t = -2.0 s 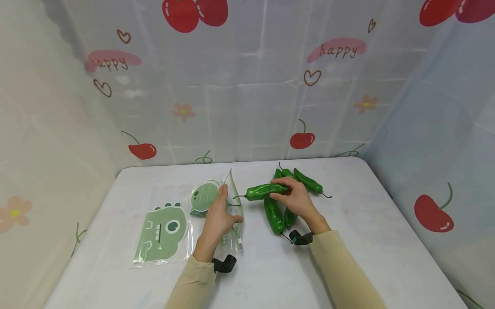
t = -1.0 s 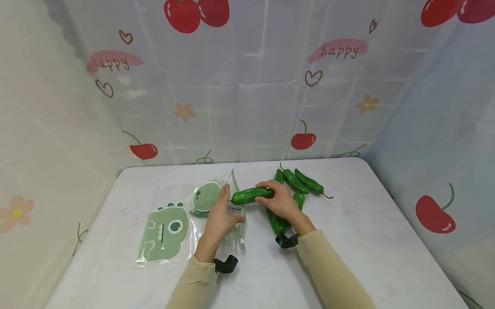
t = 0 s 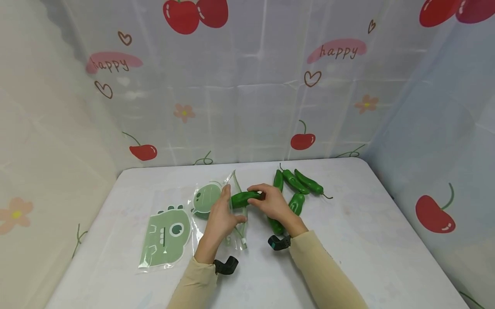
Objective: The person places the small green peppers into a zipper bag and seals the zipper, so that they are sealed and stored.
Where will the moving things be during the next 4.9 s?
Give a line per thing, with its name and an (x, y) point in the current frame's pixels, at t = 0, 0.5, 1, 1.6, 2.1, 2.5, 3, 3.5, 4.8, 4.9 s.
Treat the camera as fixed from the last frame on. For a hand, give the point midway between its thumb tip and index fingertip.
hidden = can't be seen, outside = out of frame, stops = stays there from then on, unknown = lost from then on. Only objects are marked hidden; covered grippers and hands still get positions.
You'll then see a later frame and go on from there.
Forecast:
green pepper: (244, 199) (240, 199) (236, 199) (234, 201) (232, 202) hidden hidden hidden hidden hidden
right hand: (250, 195) (248, 193) (246, 195) (242, 197) (237, 198) (245, 196) (269, 195) (300, 185) (315, 186) (315, 186)

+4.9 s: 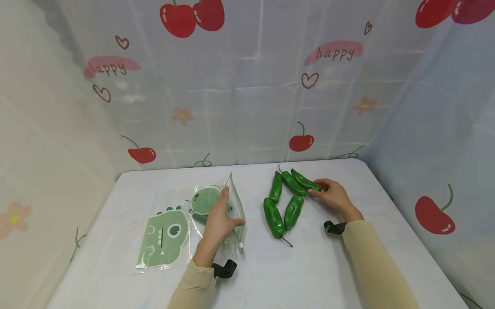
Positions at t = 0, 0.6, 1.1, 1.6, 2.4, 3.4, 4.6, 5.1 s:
green pepper: (306, 182) (310, 180) (311, 177) (300, 178) (274, 187) (249, 199) (238, 203) (234, 203)
right hand: (314, 187) (320, 185) (322, 182) (312, 182) (286, 190) (260, 198) (248, 199) (243, 200)

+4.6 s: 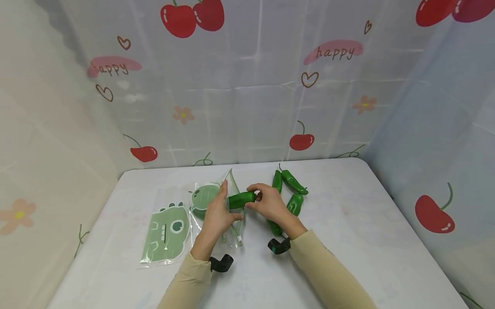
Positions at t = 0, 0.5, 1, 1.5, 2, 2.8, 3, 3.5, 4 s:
right hand: (248, 197) (243, 199) (241, 198) (241, 194) (238, 190) (233, 191) (235, 190) (251, 186) (278, 177)

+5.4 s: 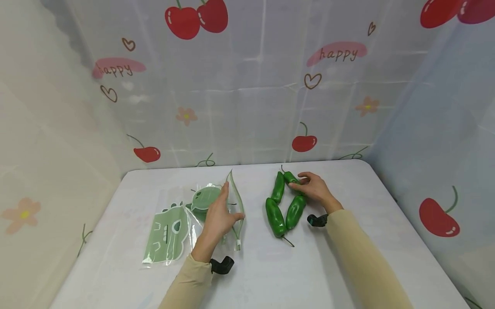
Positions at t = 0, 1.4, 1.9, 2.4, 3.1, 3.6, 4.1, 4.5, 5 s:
green pepper: (293, 181) (297, 179) (293, 181) (282, 188) (269, 197) (263, 198) (259, 200) (256, 201) (251, 201)
right hand: (296, 181) (301, 180) (296, 181) (284, 188) (271, 195) (265, 196) (260, 198) (257, 199) (252, 199)

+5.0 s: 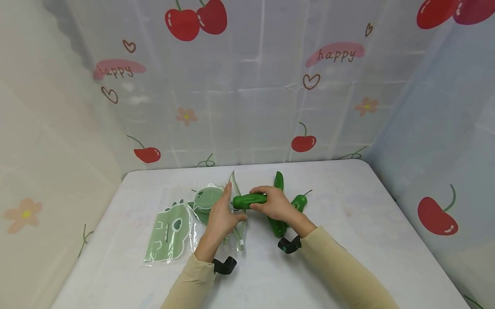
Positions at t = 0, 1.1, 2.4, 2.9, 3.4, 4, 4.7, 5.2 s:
green pepper: (251, 201) (244, 203) (239, 202) (237, 200) (236, 202) (235, 203) hidden hidden
right hand: (252, 199) (246, 201) (243, 200) (246, 196) (245, 198) (246, 197) (239, 198) (249, 196)

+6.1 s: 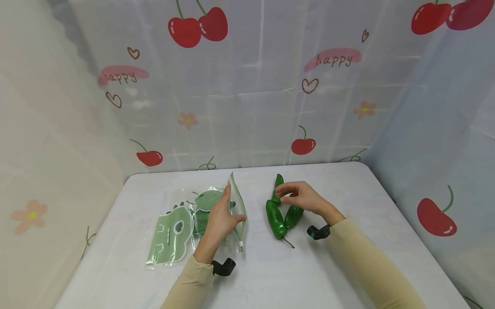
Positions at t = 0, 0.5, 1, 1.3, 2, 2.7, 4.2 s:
green pepper: (293, 215) (293, 215) (296, 212) (297, 211) (298, 210) (295, 210) (274, 197)
right hand: (280, 196) (295, 195) (298, 201) (299, 203) (303, 207) (305, 208) (286, 196)

